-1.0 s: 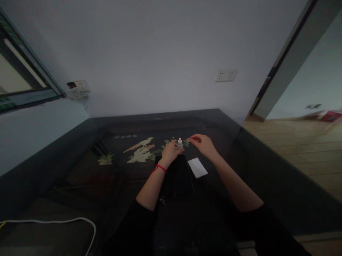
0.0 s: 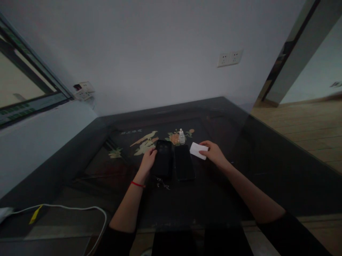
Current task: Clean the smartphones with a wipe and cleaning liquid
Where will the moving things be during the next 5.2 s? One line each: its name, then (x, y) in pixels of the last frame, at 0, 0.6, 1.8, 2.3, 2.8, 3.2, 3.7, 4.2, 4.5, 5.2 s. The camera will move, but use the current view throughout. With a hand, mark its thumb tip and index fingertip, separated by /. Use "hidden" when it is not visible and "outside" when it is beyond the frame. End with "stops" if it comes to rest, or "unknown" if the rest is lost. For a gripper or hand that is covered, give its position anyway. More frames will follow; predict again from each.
black phone case with charm: (170, 162) (177, 158) (183, 169) (182, 167) (178, 162) (180, 165) (180, 165) (180, 165) (178, 163) (181, 165)
folded white wipe: (199, 151) (202, 143) (190, 153) (194, 150) (193, 152) (187, 163) (186, 161) (189, 151) (188, 157) (196, 148)
right hand: (200, 152)/(199, 146) (203, 141)/(200, 136) (194, 155)/(183, 152) (198, 151)/(187, 150) (195, 155)/(186, 150) (190, 162)/(180, 159) (189, 161)/(179, 158) (193, 155)/(184, 154) (191, 157)/(182, 154) (198, 150)/(188, 145)

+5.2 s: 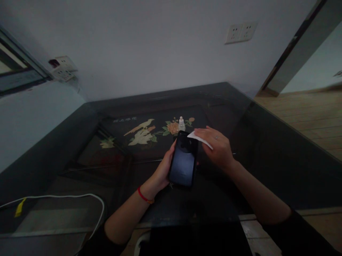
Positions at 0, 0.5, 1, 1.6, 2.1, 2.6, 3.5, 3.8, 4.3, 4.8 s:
black phone case with charm: (184, 161) (183, 163) (184, 149) (180, 155) (176, 151) (178, 155) (171, 148) (172, 149) (168, 144) (167, 143)
folded white wipe: (200, 139) (184, 156) (181, 170) (183, 157) (183, 163) (198, 143) (189, 161) (189, 152) (178, 169) (184, 169)
left hand: (176, 145)/(180, 138) (172, 143)/(180, 138) (171, 143)/(180, 138) (168, 140)/(176, 135) (163, 139)/(171, 133) (166, 140)/(175, 135) (161, 137)/(168, 132) (160, 138)/(167, 132) (156, 140)/(156, 131) (154, 138)/(154, 130)
right hand: (201, 141)/(190, 135) (189, 156)/(178, 152) (186, 168)/(175, 165) (186, 161)/(176, 157) (187, 161)/(176, 158) (200, 143)/(191, 139) (189, 161)/(180, 157) (192, 155)/(181, 153) (182, 169)/(169, 166) (184, 167)/(174, 165)

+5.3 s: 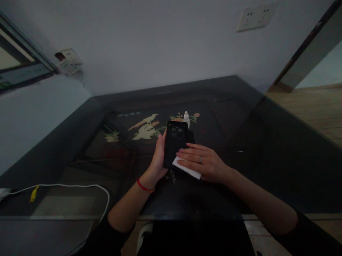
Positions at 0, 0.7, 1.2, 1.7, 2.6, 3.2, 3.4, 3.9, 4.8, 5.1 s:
black phone case with charm: (175, 144) (188, 151) (190, 152) (191, 157) (185, 162) (179, 152) (181, 152) (179, 149) (176, 157) (179, 159)
folded white wipe: (186, 168) (203, 135) (198, 140) (194, 147) (202, 138) (205, 137) (205, 135) (200, 138) (195, 143) (195, 139)
left hand: (162, 134)/(171, 127) (175, 138)/(177, 130) (183, 145)/(178, 131) (182, 143)/(181, 134) (178, 142)/(195, 143) (172, 139)/(189, 139) (174, 140)/(189, 140) (177, 140)/(175, 131) (177, 141)/(188, 150) (176, 141)/(189, 150)
right hand: (189, 164)/(178, 161) (203, 136)/(197, 129) (197, 143)/(187, 134) (194, 147)/(184, 137) (203, 138)/(194, 135) (206, 138)/(196, 135) (208, 137)/(197, 132) (196, 140)/(192, 135) (200, 143)/(190, 131) (201, 141)/(189, 130)

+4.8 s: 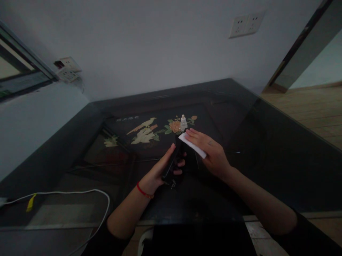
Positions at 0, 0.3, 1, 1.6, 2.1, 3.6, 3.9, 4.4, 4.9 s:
black phone case with charm: (174, 160) (177, 162) (177, 164) (180, 160) (173, 152) (182, 162) (178, 155) stops
folded white wipe: (192, 145) (191, 141) (185, 145) (192, 139) (190, 152) (189, 142) (190, 141) (187, 150) (171, 187)
left hand: (175, 144)/(186, 152) (173, 145)/(187, 152) (174, 145)/(186, 149) (176, 145)/(188, 147) (165, 141)/(177, 140) (174, 146)/(187, 149) (170, 144)/(182, 143) (169, 143)/(179, 143) (169, 144)/(184, 144)
right hand: (197, 145)/(186, 134) (198, 143)/(186, 133) (193, 148)/(179, 139) (196, 145)/(183, 135) (192, 153)/(180, 149) (196, 147)/(184, 137) (194, 149)/(182, 142) (192, 155)/(180, 148) (177, 186)/(165, 184)

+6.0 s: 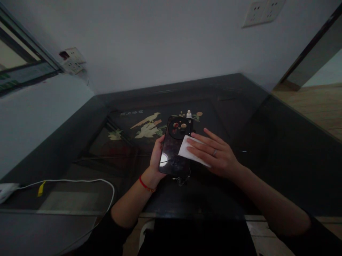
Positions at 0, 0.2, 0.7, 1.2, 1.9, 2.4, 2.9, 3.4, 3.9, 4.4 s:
black phone case with charm: (175, 146) (175, 145) (180, 152) (182, 147) (181, 150) (168, 141) (176, 147) (182, 147) (188, 159) (189, 156)
folded white wipe: (192, 151) (185, 178) (203, 141) (191, 166) (204, 133) (187, 158) (174, 167) (175, 167) (190, 141) (205, 133)
left hand: (167, 136)/(181, 133) (167, 134)/(185, 131) (173, 138)/(188, 137) (174, 138)/(188, 140) (171, 136)/(189, 135) (160, 133)/(175, 127) (166, 137)/(185, 136) (167, 139)/(189, 141) (177, 140)/(191, 137) (184, 144)/(191, 136)
right hand: (197, 158)/(185, 154) (190, 176)/(181, 173) (206, 149)/(197, 139) (198, 168)/(185, 160) (208, 138)/(197, 126) (195, 165)/(180, 154) (182, 174)/(169, 169) (182, 173)/(171, 168) (194, 148)/(183, 141) (210, 136)/(197, 127)

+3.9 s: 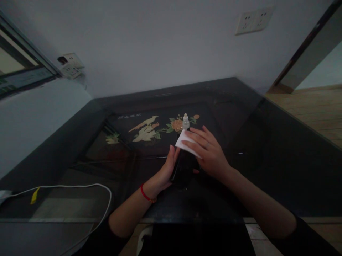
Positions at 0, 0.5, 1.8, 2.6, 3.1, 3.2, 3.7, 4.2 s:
black phone case with charm: (185, 161) (186, 158) (182, 155) (179, 155) (169, 147) (166, 146) (166, 150) (161, 147)
folded white wipe: (187, 144) (201, 135) (185, 157) (204, 135) (202, 143) (206, 136) (201, 136) (201, 139)
left hand: (174, 143)/(188, 140) (181, 147)/(188, 139) (172, 143)/(185, 144) (170, 141)/(190, 141) (165, 136)/(171, 134) (166, 137)/(165, 130) (172, 142)/(162, 130) (182, 146)/(176, 135)
right hand: (190, 150)/(179, 144) (206, 138)/(193, 130) (188, 165)/(174, 161) (209, 142)/(196, 130) (205, 147)/(191, 139) (208, 139)/(196, 133) (203, 139)/(195, 134) (202, 136)/(196, 135)

